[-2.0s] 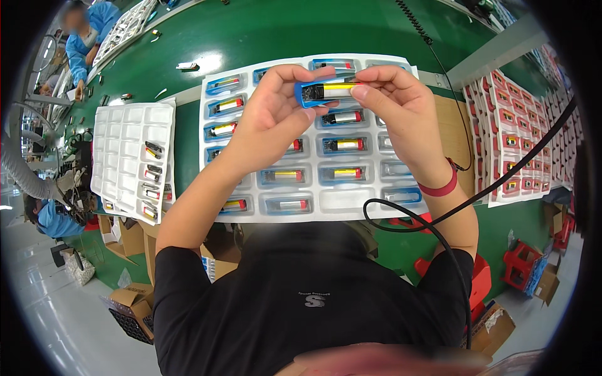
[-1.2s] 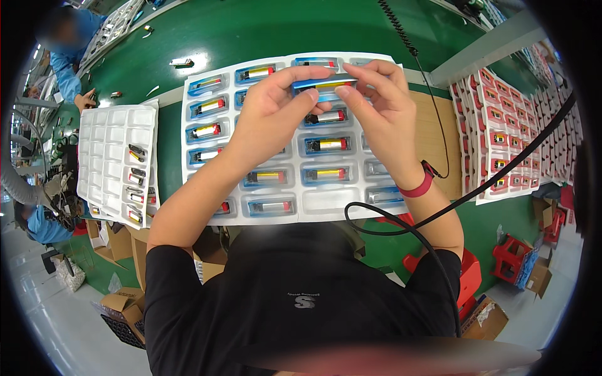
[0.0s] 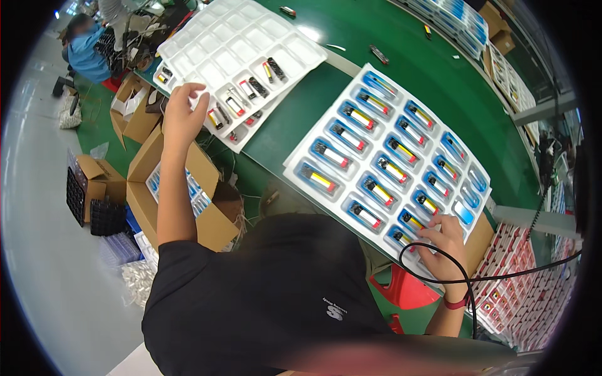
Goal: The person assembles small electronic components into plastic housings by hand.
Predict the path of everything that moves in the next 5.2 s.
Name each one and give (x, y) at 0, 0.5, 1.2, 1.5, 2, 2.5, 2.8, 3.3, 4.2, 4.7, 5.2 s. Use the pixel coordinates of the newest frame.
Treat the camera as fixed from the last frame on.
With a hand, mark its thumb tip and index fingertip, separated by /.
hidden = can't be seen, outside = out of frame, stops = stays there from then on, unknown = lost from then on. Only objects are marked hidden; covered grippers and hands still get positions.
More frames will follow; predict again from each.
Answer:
white plastic compartment tray: (241, 62) (220, 62) (234, 64) (244, 34) (251, 54) (239, 21) (240, 14) (253, 22) (253, 35) (249, 42) (253, 14)
pair of battery modules: (218, 117) (224, 117) (151, 105) (184, 68) hidden hidden hidden hidden hidden hidden hidden
pair of battery modules: (234, 103) (234, 103) (234, 103) (240, 103) (237, 100) (212, 85) (199, 76) (179, 65) (207, 61) stops
left hand: (210, 96)/(206, 90) (222, 114)/(219, 104) (146, 103)/(150, 96) (181, 59)/(182, 58) (168, 64)/(165, 60) (243, 101)/(245, 98) (243, 103)/(241, 100) (176, 59)/(180, 55) (187, 87)/(194, 78) (202, 97)/(197, 94) (203, 93)/(199, 91)
right hand: (423, 244)/(425, 232) (240, 65)/(249, 59) (227, 63)/(237, 60) (240, 45)/(245, 45) (232, 48)/(238, 46) (236, 46)/(241, 45) (241, 44)/(246, 44) (244, 44)/(247, 43) (240, 47)/(244, 46) (237, 49)/(240, 48) (249, 41)/(248, 36)

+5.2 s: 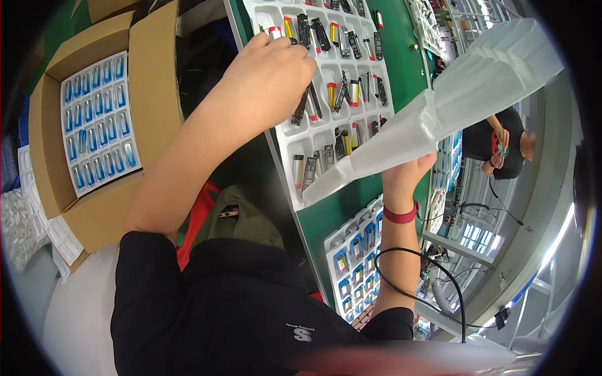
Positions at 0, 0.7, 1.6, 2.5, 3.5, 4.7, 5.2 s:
white plastic compartment tray: (433, 113) (443, 114) (360, 106) (368, 111) stops
blue translucent plastic housing: hidden hidden (396, 273) (396, 273) (396, 273) (425, 269) (421, 272)
battery module with red cap: hidden hidden (427, 251) (412, 249) (429, 295) (432, 293) (428, 290)
battery module with red cap: hidden hidden (428, 188) (402, 176) (389, 195) stops
left hand: (296, 83)/(294, 76) (328, 86)/(342, 86) (347, 69)/(374, 49) (398, 168)/(402, 167) (400, 268)/(401, 265) (415, 269)/(424, 267) (411, 275)/(422, 267)
right hand: (407, 127)/(408, 117) (409, 128)/(409, 120) (368, 117)/(365, 108) (402, 243)/(406, 240) (425, 286)/(429, 281) (421, 279)/(423, 273) (417, 278)/(422, 274)

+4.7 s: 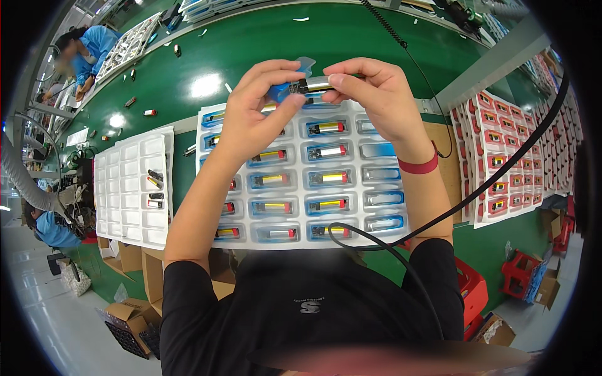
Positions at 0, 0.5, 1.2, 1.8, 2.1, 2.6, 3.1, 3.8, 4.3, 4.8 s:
blue translucent plastic housing: (290, 83) (301, 89) (303, 81) (314, 90) (314, 99) (377, 102) (369, 100) stops
battery module with red cap: (315, 86) (313, 91) (307, 84) (351, 94) (364, 98) (379, 103) (372, 101) stops
battery module with red cap: (190, 150) (190, 150) (190, 150) (190, 150) (190, 150) (194, 147) (258, 125) (322, 116) (332, 112) (369, 53)
left hand: (298, 99)/(301, 76) (301, 115)/(302, 81) (306, 94)/(312, 71) (303, 102)/(311, 82) (301, 116)/(310, 84) (189, 153)/(192, 143) (236, 130)/(244, 112) (298, 126)/(309, 104) (296, 126)/(303, 86) (374, 129)/(377, 120)
right hand: (336, 79)/(325, 71) (334, 88)/(327, 73) (327, 82)/(331, 71) (335, 93)/(326, 79) (346, 94)/(336, 79) (392, 98)/(391, 93) (331, 124)/(315, 108) (337, 121)/(321, 105) (343, 114)/(333, 103) (392, 53)/(381, 38)

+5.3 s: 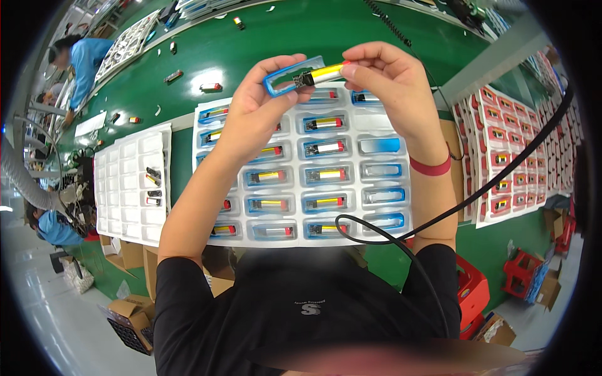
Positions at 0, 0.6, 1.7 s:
battery module with red cap: (322, 74) (307, 78) (358, 100)
blue translucent plastic housing: (293, 76) (307, 72) (356, 102)
left hand: (294, 89)/(294, 57) (304, 85)/(312, 59) (278, 85)/(287, 68)
right hand: (350, 68)/(346, 56) (330, 77)/(333, 63) (371, 97)/(370, 89)

